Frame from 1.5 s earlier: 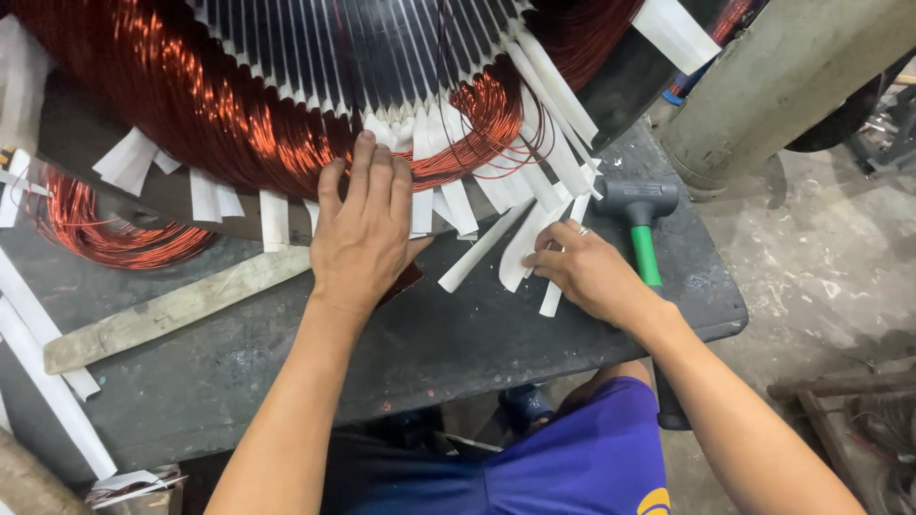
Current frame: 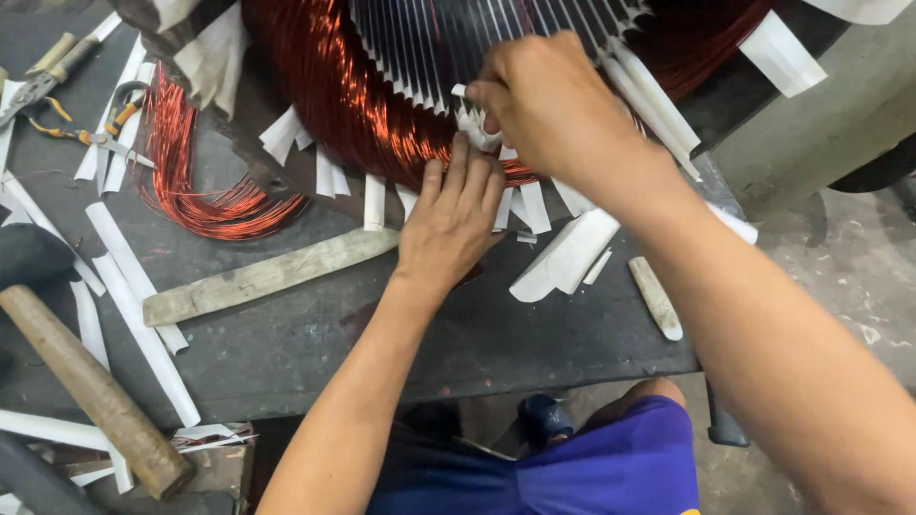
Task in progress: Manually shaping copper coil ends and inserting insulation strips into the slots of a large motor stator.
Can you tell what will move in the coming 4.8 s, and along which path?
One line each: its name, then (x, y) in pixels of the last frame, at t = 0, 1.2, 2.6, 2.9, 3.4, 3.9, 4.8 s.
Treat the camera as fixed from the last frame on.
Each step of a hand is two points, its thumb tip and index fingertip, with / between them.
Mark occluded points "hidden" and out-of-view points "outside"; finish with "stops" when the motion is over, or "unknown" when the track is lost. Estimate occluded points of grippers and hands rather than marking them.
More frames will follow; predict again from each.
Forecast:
long white folded insulation strip: (630, 169) (572, 202) (470, 239) (477, 246) (461, 210) (469, 228) (462, 217)
left hand: (499, 225)/(489, 165) (483, 192)/(492, 167) (499, 208)/(482, 164) (507, 209)/(478, 165) (499, 214)/(505, 160) (522, 223)/(520, 176) (517, 206)/(515, 167)
right hand: (472, 93)/(492, 118) (458, 111)/(471, 117) (451, 120)/(465, 138) (465, 126)/(463, 136) (455, 110)/(464, 116) (461, 124)/(460, 132) (457, 121)/(464, 136)

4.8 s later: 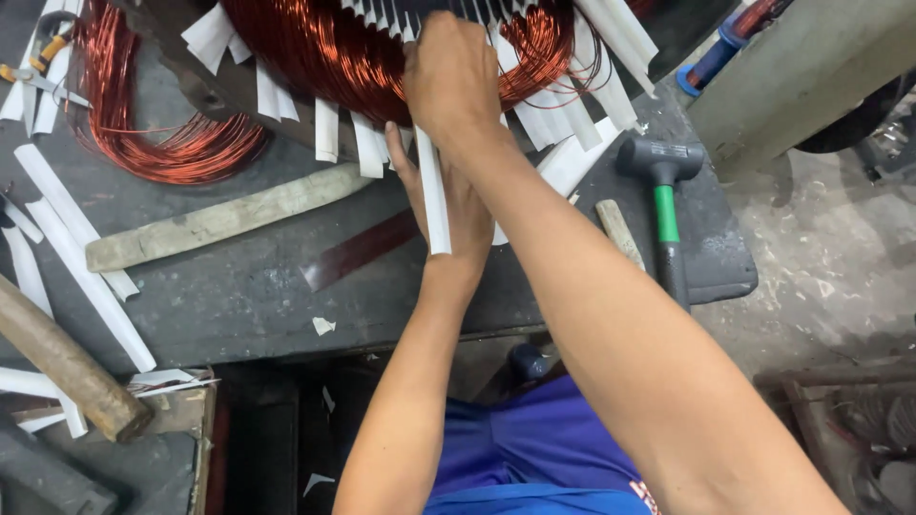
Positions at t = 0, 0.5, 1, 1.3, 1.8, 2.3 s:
long white folded insulation strip: (429, 160) (428, 152) (431, 152) (427, 163) (421, 152) (422, 135)
left hand: (484, 145)/(481, 101) (489, 146)/(486, 105) (494, 139)/(488, 126) (489, 139)/(478, 109) (489, 131)/(469, 100) (488, 136)/(488, 110)
right hand: (419, 52)/(427, 69) (412, 49)/(430, 52) (420, 63)/(426, 70) (428, 59)/(425, 56) (417, 40)/(424, 27) (407, 45)/(421, 40)

